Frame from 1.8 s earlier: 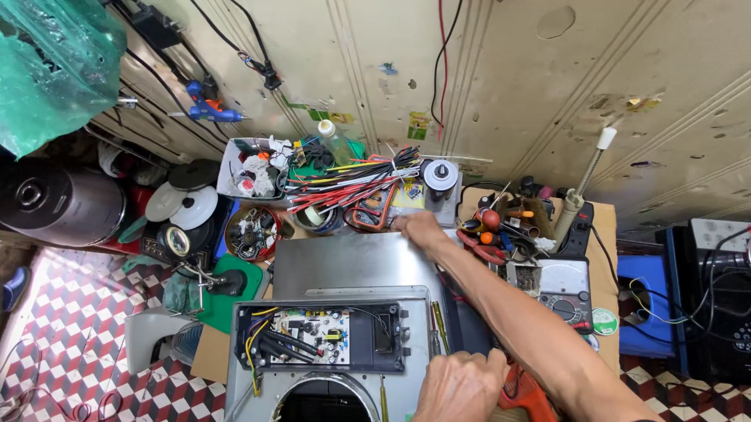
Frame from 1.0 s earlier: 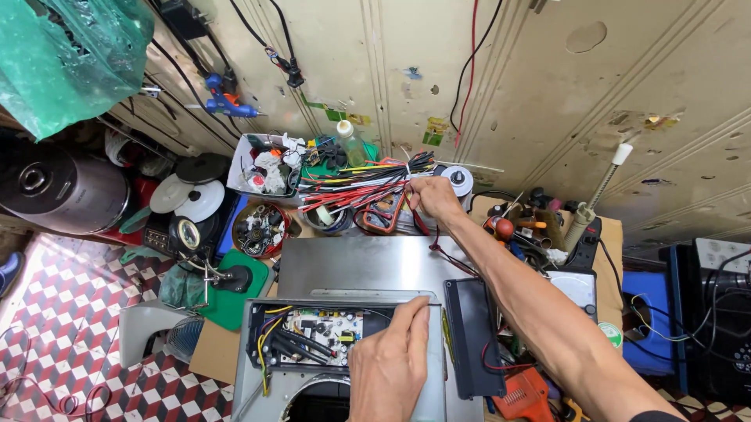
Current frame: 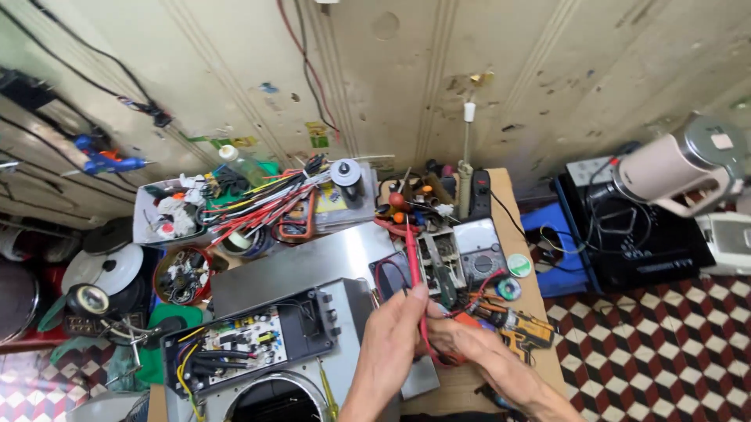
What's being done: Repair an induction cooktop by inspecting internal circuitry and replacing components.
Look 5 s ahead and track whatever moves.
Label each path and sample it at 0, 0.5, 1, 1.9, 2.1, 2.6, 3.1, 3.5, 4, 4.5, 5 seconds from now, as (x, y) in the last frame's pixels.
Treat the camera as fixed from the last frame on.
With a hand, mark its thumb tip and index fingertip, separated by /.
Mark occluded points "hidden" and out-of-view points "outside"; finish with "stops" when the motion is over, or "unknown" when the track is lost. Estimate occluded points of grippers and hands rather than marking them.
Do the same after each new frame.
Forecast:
red multimeter probe: (413, 260) (488, 355) (484, 409) (482, 360) (481, 361) (492, 309) (496, 339) (483, 333) (484, 333) (467, 372) (463, 370)
black multimeter probe: hidden (465, 309) (449, 355) (442, 317) (442, 320) (464, 315) (481, 325) (457, 313) (459, 304) (437, 346) (434, 345)
small glass fuse: hidden hidden hidden hidden hidden hidden hidden (438, 332) (429, 328) (418, 316) (418, 316)
left hand: (418, 293)/(434, 315) (449, 378)/(458, 362) (473, 357)/(479, 370) (468, 319)/(477, 333) (467, 317)/(476, 332) (418, 307)/(438, 302) (427, 323)/(431, 297) (420, 334)/(437, 311) (413, 332)/(425, 322) (404, 324)/(410, 311) (406, 325)/(410, 311)
right hand: (459, 334)/(424, 329) (476, 349)/(459, 350) (470, 392)/(464, 410) (479, 263)/(482, 258) (481, 263)/(484, 250) (484, 323)/(469, 307) (470, 346)/(464, 325) (453, 336)/(448, 329) (462, 337)/(446, 327) (451, 378)/(434, 370) (448, 377)/(433, 369)

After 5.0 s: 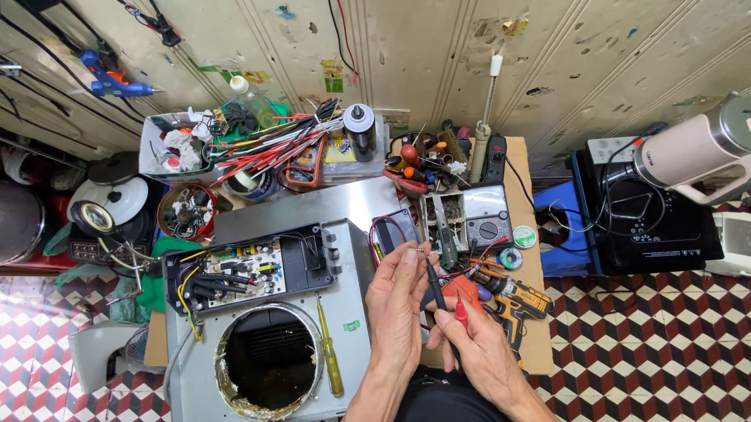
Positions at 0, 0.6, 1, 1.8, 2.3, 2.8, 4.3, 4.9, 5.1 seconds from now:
red multimeter probe: (460, 311) (494, 287) (462, 292) hidden hidden hidden (403, 265) stops
black multimeter probe: (434, 285) (434, 319) (426, 286) (428, 288) (431, 287) (428, 288) (395, 253) stops
small glass fuse: (421, 251) (434, 254) (449, 259) (457, 266) (457, 265) (455, 266) (316, 338) (329, 335) (325, 335)
left hand: (408, 256)/(414, 247) (437, 260)/(425, 240) (451, 268)/(434, 241) (456, 272)/(442, 245) (455, 272)/(441, 243) (454, 274)/(440, 244) (319, 345)/(312, 326) (322, 344)/(324, 332) (316, 345)/(318, 333)
right hand: (444, 315)/(430, 308) (482, 281)/(483, 248) (463, 286)/(457, 255) (467, 280)/(457, 260) (466, 282)/(458, 262) (467, 281)/(458, 261) (408, 257)/(410, 242) (348, 339)/(347, 327) (343, 340)/(346, 330)

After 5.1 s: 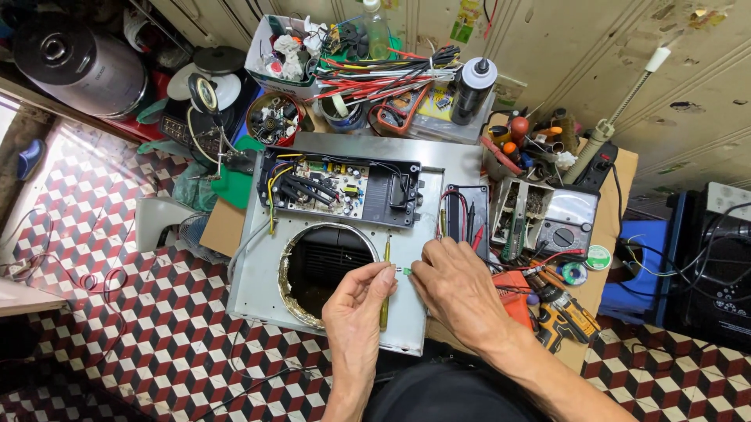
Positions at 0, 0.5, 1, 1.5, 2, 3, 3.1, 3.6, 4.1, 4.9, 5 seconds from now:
small green fuse cover: (407, 272) (412, 267) (417, 266) (416, 267) (419, 267) (432, 259) (432, 258) (432, 255) (404, 252) (336, 249) (325, 251)
left hand: (388, 275)/(388, 266) (393, 270)/(402, 262) (393, 268)/(402, 262) (398, 269)/(404, 263) (398, 269)/(404, 263) (413, 261)/(417, 253) (415, 257)/(421, 253) (415, 252)/(426, 249) (390, 260)/(389, 245) (292, 231)/(309, 230) (284, 230)/(304, 238)
right hand: (413, 280)/(420, 272) (426, 280)/(427, 260) (431, 282)/(429, 259) (428, 284)/(427, 261) (430, 282)/(426, 264) (444, 270)/(444, 256) (444, 269)/(447, 254) (445, 265)/(447, 251) (413, 264)/(409, 250) (327, 252)/(323, 240) (312, 253)/(302, 233)

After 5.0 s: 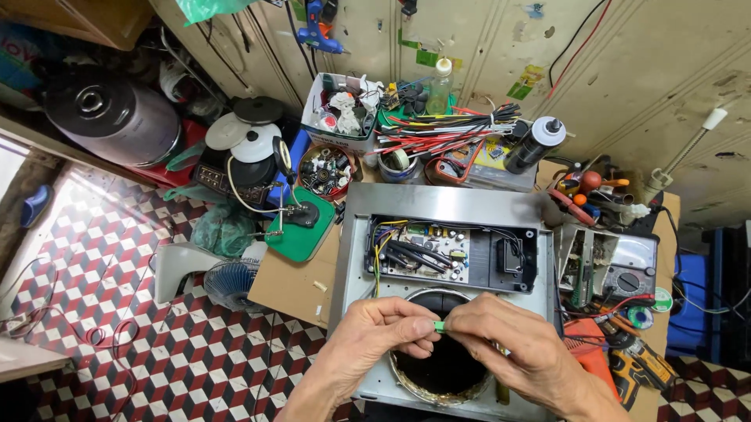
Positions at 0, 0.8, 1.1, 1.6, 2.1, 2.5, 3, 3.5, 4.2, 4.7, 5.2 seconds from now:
small green fuse cover: (439, 326) (417, 287) (416, 256) (421, 229) (417, 229) (414, 226) hidden hidden hidden hidden hidden
left hand: (420, 315)/(431, 318) (406, 291)/(416, 283) (407, 267)/(411, 246) (407, 224)/(407, 204) (403, 225)/(398, 215) (407, 231)/(408, 219) (409, 234)/(408, 222) (411, 234)/(411, 225) (412, 230)/(409, 227) (412, 228)/(406, 229) (406, 232)/(408, 229)
right hand: (463, 342)/(455, 323) (432, 296)/(428, 288) (431, 267)/(431, 258) (433, 239)/(437, 231) (428, 239)/(433, 230) (420, 233)/(424, 226) (449, 242)/(450, 226) (538, 303)/(540, 289) (539, 314)/(543, 300) (536, 314)/(543, 297) (503, 294)/(509, 271)

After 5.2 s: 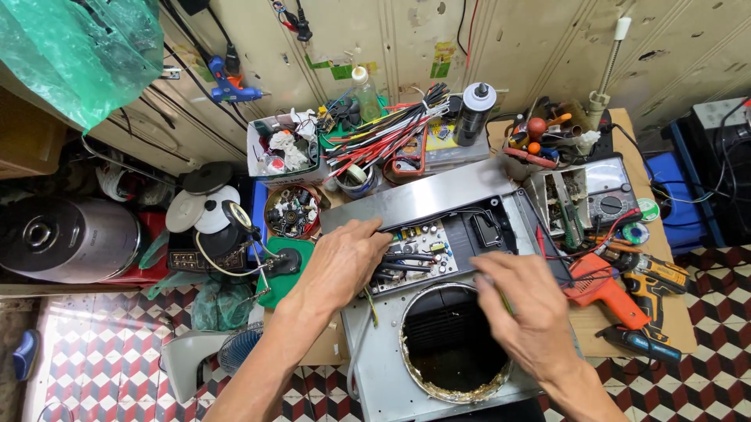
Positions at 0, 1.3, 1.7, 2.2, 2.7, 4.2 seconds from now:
left hand: (378, 251)/(379, 247) (373, 269)/(376, 243) (389, 236)/(386, 223) (340, 228)/(344, 216) (377, 324)/(365, 316) (386, 323)/(380, 320)
right hand: (487, 278)/(483, 255) (422, 257)/(416, 233) (517, 255)/(516, 247) (525, 270)/(524, 261) (522, 272)/(521, 264) (515, 277)/(514, 269)

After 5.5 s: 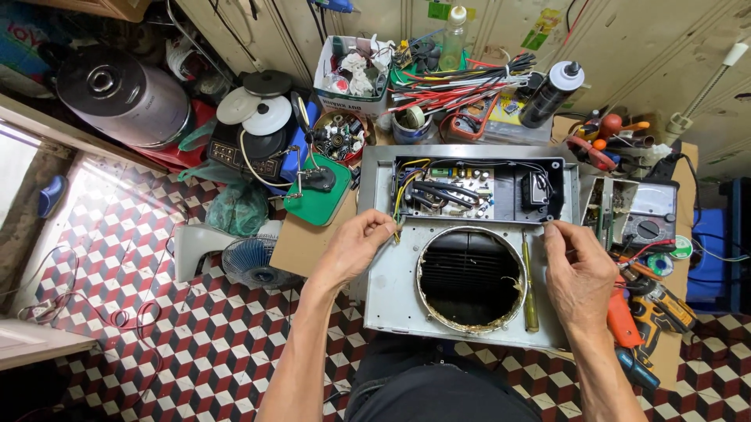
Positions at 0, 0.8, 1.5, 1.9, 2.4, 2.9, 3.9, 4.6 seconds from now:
left hand: (393, 228)/(393, 231) (390, 228)/(388, 232) (412, 211)/(406, 211) (415, 216)/(409, 218) (406, 190)/(399, 193) (416, 174)/(414, 169) (421, 170)/(420, 163) (364, 205)/(359, 186)

